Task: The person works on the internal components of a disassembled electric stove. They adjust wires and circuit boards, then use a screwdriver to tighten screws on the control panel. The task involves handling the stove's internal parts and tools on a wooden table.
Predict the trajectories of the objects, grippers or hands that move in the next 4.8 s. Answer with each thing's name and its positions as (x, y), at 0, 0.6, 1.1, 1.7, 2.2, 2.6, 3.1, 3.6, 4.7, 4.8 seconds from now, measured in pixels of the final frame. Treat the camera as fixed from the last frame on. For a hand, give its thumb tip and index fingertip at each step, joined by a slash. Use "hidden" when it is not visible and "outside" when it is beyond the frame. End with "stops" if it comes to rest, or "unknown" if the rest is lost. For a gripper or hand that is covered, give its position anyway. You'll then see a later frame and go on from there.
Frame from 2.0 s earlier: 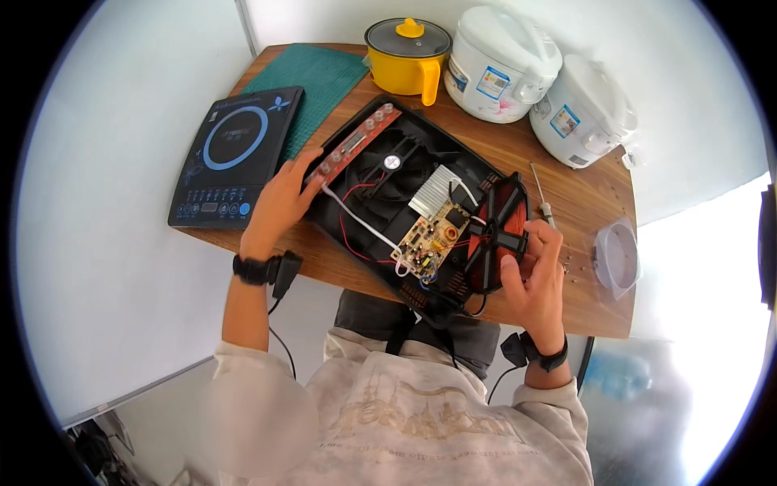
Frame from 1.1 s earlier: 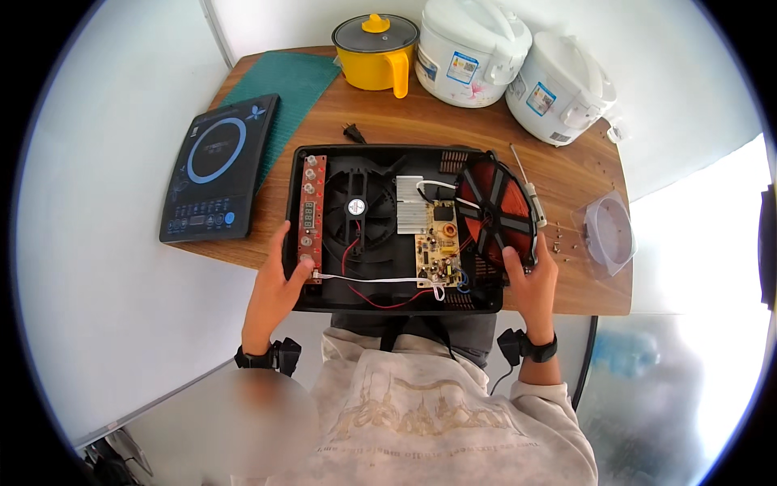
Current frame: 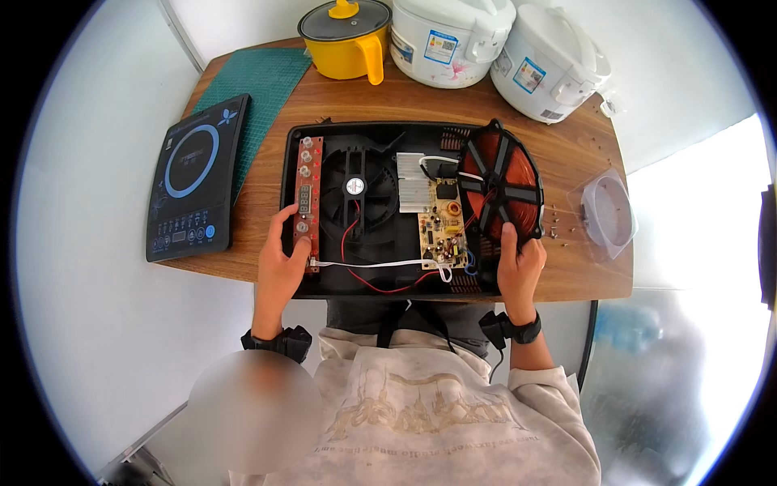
copper induction coil: (500, 186) (519, 188) (549, 188) (566, 192) (570, 201) (575, 201) (561, 151) (520, 116) (548, 128) (547, 137)
yellow circuit board with heatsink: (438, 217) (460, 216) (490, 215) (506, 214) (507, 219) (518, 214) (508, 166) (479, 121) (497, 143) (496, 154)
red control panel board: (308, 200) (317, 164) stops
left hand: (303, 238)/(299, 208) (348, 213)/(340, 177) (469, 207)/(486, 151) (490, 205)/(505, 151) (488, 213)/(503, 159) (500, 207)/(520, 156) (490, 152)/(503, 112) (461, 110)/(471, 81) (475, 129)/(486, 94) (470, 140)/(483, 102)
right hand: (505, 225)/(507, 225) (520, 230)/(522, 229) (548, 228)/(550, 225) (567, 229)/(568, 221) (571, 240)/(573, 234) (573, 243)/(579, 224) (562, 182)/(565, 169) (520, 136)/(521, 124) (549, 155)/(550, 146) (548, 165)/(550, 158)

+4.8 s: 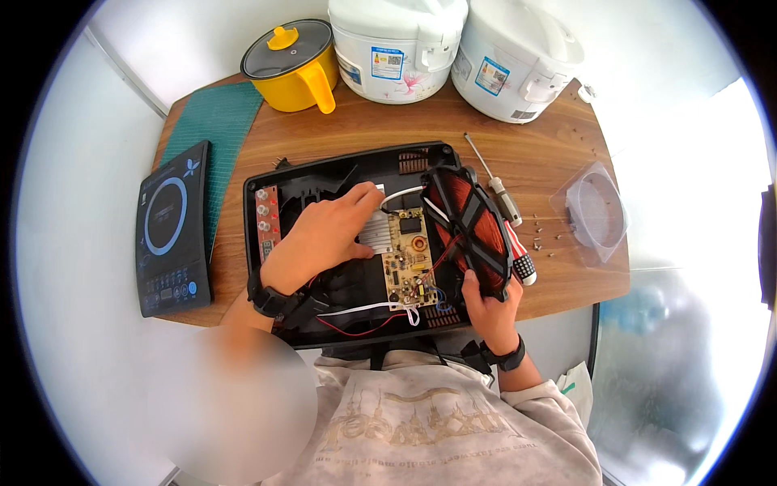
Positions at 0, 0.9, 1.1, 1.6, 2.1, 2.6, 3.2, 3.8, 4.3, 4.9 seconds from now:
copper induction coil: (467, 230) (431, 276) (425, 286) (435, 282) (432, 278) (432, 284) (437, 285) (431, 289) (430, 284) (428, 283)
yellow circuit board with heatsink: (407, 253) (379, 299) (380, 299) (385, 295) (384, 291) (381, 299) stops
left hand: (365, 253)/(376, 199) (363, 321)/(363, 248) (364, 320)/(366, 251) (367, 312)/(368, 249) (367, 307)/(361, 247) (355, 307)/(364, 247) (374, 304)/(365, 243) (365, 300)/(356, 245) (362, 295)/(355, 245) (361, 291)/(360, 244)
right hand: (467, 272)/(469, 262) (427, 313)/(429, 303) (424, 319)/(424, 309) (434, 317)/(433, 309) (431, 311)/(431, 304) (430, 318)/(430, 307) (435, 319)/(436, 308) (429, 323)/(429, 310) (428, 319)/(427, 305) (428, 314)/(428, 306)

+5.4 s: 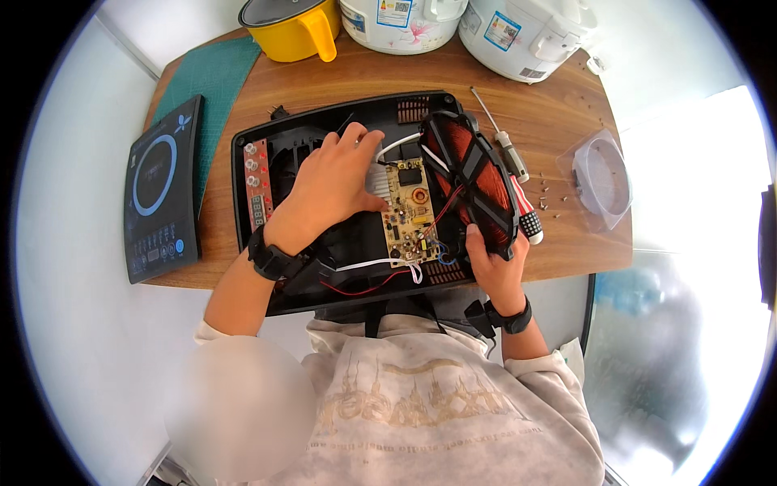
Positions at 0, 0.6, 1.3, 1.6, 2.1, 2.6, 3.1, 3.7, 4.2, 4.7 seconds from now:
black stove base housing: (358, 219) (358, 219) (358, 219) (323, 247) (301, 289) (268, 322) (304, 309) (363, 225) stops
copper induction coil: (471, 181) (489, 181) (480, 210) (469, 235) (357, 215) (207, 222) (244, 141) (283, 117) (355, 106) (479, 134)
yellow circuit board with heatsink: (407, 207) (417, 207) (384, 243) (376, 258) (360, 246) (344, 222) (372, 190) (383, 177) stops
red control panel board: (259, 200) (259, 200) (259, 200) (246, 241) (261, 289) (278, 315) (331, 334) (348, 309) stops
left hand: (375, 201)/(377, 138) (377, 202)/(385, 129) (264, 152)/(265, 97) (202, 173)/(207, 156) (147, 286)/(147, 268) (134, 364)/(127, 355) (169, 401)/(165, 393) (138, 353)/(131, 333) (191, 244)/(192, 121) (306, 169)/(340, 91)
right hand: (470, 225)/(472, 211) (489, 231)/(491, 216) (476, 272)/(478, 252) (467, 306)/(481, 287) (401, 297)/(441, 272) (266, 301)/(368, 280) (301, 186)/(378, 153) (359, 165)/(373, 115) (448, 147)/(457, 95) (623, 180)/(624, 138)

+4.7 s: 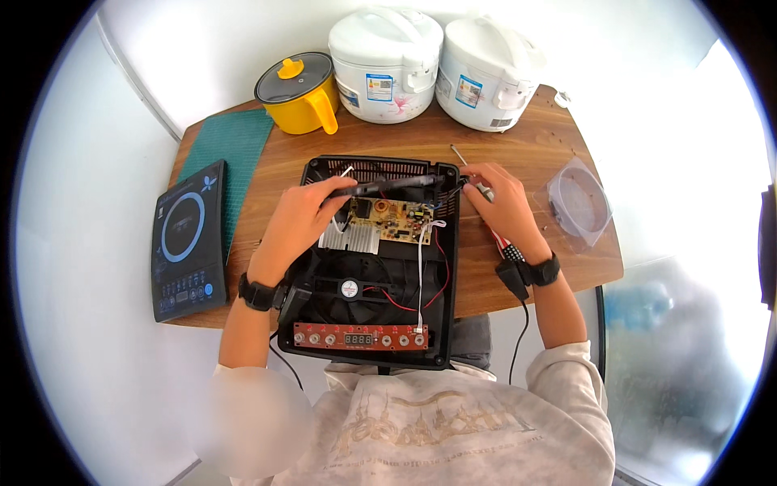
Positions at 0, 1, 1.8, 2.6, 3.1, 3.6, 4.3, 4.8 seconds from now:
copper induction coil: (391, 186) (422, 216) (420, 216) (382, 238) (357, 245) (371, 235) (377, 228) (368, 233)
black power cord with plug: (267, 252) (267, 252) (462, 152) (260, 262) (260, 262) (260, 262) (431, 155) (420, 152)
left hand: (341, 201)/(349, 178) (381, 225)/(376, 200) (373, 222)/(370, 204) (336, 241)/(333, 215) (312, 242)/(316, 220) (326, 230)/(329, 207) (330, 222)/(335, 199) (321, 226)/(325, 203)
right hand: (467, 187)/(465, 169) (483, 217)/(490, 199) (475, 164)/(472, 150) (416, 239)/(417, 213) (392, 250)/(391, 222) (422, 212)/(419, 198) (438, 165)/(430, 147) (424, 157)/(419, 142)

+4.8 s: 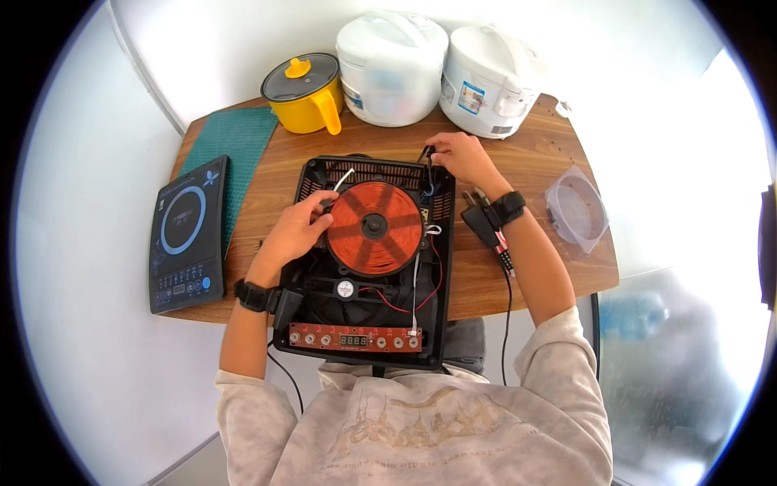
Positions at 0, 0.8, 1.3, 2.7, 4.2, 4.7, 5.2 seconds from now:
black stove base housing: (367, 270) (367, 270) (367, 270) (367, 270) (367, 270) (339, 307) (334, 290)
copper induction coil: (375, 227) (456, 223) (460, 213) (429, 207) (321, 274) stops
black power cord with plug: (427, 153) (485, 157) (480, 149) (461, 151) (233, 278) (246, 297) (221, 326)
left hand: (329, 218)/(334, 197) (501, 214)/(501, 200) (506, 212)/(506, 194) (477, 210)/(485, 187) (224, 331)/(222, 322) (245, 315)/(241, 290) (211, 335)/(215, 328)
right hand: (431, 157)/(427, 143) (505, 155)/(501, 148) (499, 150)/(496, 142) (473, 149)/(475, 149) (417, 255)/(438, 234) (405, 311)/(422, 308) (404, 278)/(416, 277)

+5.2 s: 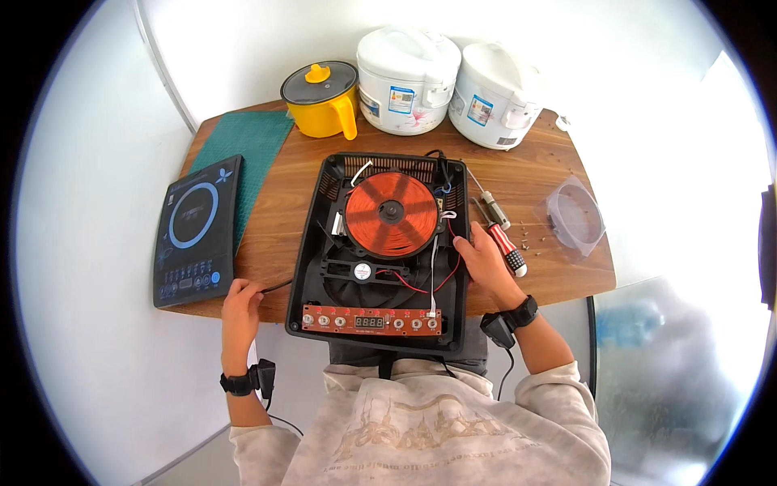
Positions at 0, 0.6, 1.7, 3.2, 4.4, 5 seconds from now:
black stove base housing: (380, 259) (386, 237) (403, 223) stops
copper induction coil: (391, 214) (391, 214) (435, 132) (439, 148) (435, 175) (435, 175)
red control panel board: (370, 321) (370, 321) (370, 321) (370, 321) (429, 247) (438, 244)
black power cord with plug: (266, 289) (278, 283) hidden hidden (320, 254) (320, 254)
left hand: (256, 297)/(262, 289) (266, 289)/(275, 275) (408, 129)/(404, 117) (420, 133)/(421, 118) (383, 243)/(381, 238) (402, 261)/(397, 242)
right hand: (455, 237)/(463, 239) (457, 210)/(460, 213) (459, 135)/(466, 129) (470, 144)/(481, 147) (491, 237)/(486, 219) (487, 237)/(488, 218)

